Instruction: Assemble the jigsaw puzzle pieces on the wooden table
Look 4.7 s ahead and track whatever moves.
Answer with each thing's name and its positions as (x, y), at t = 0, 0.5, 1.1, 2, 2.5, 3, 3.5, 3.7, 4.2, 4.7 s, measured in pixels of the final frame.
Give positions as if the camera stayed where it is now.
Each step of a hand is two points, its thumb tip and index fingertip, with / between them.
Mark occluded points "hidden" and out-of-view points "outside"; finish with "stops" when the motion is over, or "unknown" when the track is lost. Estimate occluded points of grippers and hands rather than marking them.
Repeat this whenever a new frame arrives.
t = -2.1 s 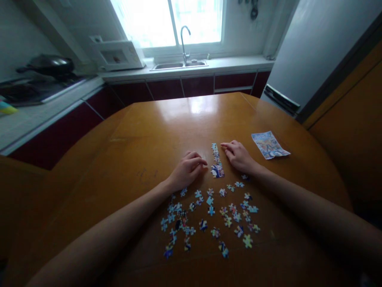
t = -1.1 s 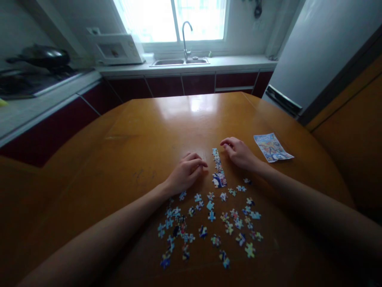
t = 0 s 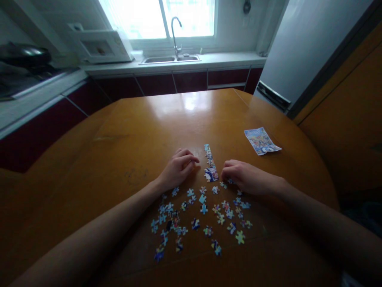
right hand: (231, 177)/(224, 185) (233, 174)/(227, 178) (231, 181)/(229, 186) (233, 179)/(232, 183) (233, 179)/(231, 183) (233, 181)/(231, 184) (232, 181)/(229, 184) (230, 181)/(228, 184) (230, 171)/(225, 171) (228, 169)/(225, 170)

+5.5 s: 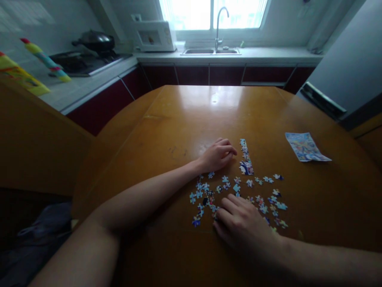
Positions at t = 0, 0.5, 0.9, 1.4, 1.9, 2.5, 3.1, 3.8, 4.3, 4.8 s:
right hand: (218, 219)/(221, 224) (222, 221)/(223, 226) (220, 221)/(223, 227) (259, 175)/(255, 175) (276, 162)/(274, 164) (275, 161)/(274, 163) (278, 158)/(278, 162) (263, 170)/(261, 173) (256, 193)/(253, 199) (261, 171)/(258, 174)

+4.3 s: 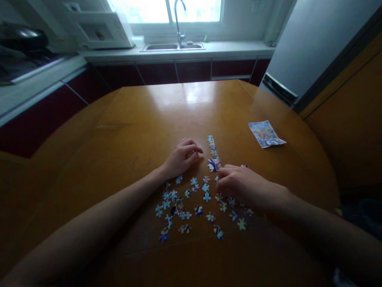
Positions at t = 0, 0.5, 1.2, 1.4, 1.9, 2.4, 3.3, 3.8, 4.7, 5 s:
pale blue puzzle piece: (186, 215) (186, 215) (186, 215) (186, 215) (186, 217) (187, 218) (188, 225) stops
left hand: (198, 152)/(203, 155) (197, 151)/(202, 154) (190, 144)/(196, 146) (188, 142)/(194, 143) (184, 139)/(191, 140) (185, 139)/(191, 140) (184, 139)/(190, 141) stops
right hand: (223, 191)/(221, 198) (225, 168)/(224, 171) (228, 155)/(228, 158) (215, 168)/(213, 169) (181, 209)/(186, 212) (184, 206)/(186, 212) (205, 199)/(203, 205) (238, 150)/(237, 150) (247, 152)/(245, 154) (245, 155)/(244, 156)

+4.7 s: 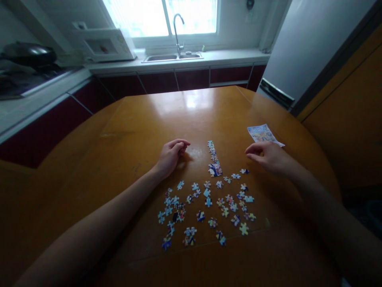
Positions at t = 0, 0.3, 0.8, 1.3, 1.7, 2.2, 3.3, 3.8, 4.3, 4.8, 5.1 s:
dark blue and yellow puzzle piece: (221, 238) (221, 238) (221, 238) (221, 238) (221, 238) (221, 238) (221, 237) (224, 178) (213, 161) stops
left hand: (185, 145)/(188, 145) (185, 145)/(188, 145) (184, 145)/(188, 146) (184, 145)/(188, 145) (184, 145)/(188, 145) (185, 145)/(188, 145) (185, 145)/(189, 146) (194, 152)/(198, 155) (202, 165)/(210, 162) (202, 166)/(211, 164) (202, 166)/(211, 165)
right hand: (247, 156)/(245, 158) (245, 159)/(244, 160) (245, 160)/(244, 162) (244, 163)/(241, 166) (243, 164)/(240, 168) (245, 162)/(240, 167) (225, 238)/(225, 234) (224, 182)/(224, 181) (214, 163)/(213, 163) (222, 158)/(216, 162) (219, 161)/(212, 165)

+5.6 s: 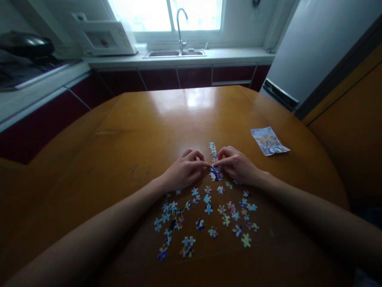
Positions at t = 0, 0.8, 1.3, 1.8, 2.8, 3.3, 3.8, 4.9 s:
left hand: (202, 170)/(212, 168) (205, 168)/(211, 167) (205, 166)/(209, 167) (197, 163)/(206, 165) (197, 159)/(205, 160) (193, 154)/(199, 154) stops
right hand: (221, 165)/(212, 169) (221, 164)/(213, 168) (225, 156)/(218, 162) (224, 158)/(217, 164) (233, 148)/(227, 155) (235, 148)/(229, 151) stops

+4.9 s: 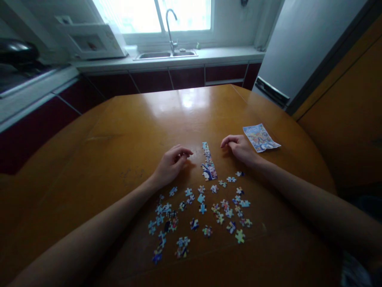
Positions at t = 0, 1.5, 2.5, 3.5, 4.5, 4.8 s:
turquoise puzzle piece: (245, 203) (245, 203) (243, 202) hidden (242, 196) hidden
right hand: (229, 145)/(222, 147) (242, 190)/(245, 188) (247, 201)/(249, 194) (245, 205)/(248, 208) (244, 191)/(248, 195) (247, 200)/(252, 204)

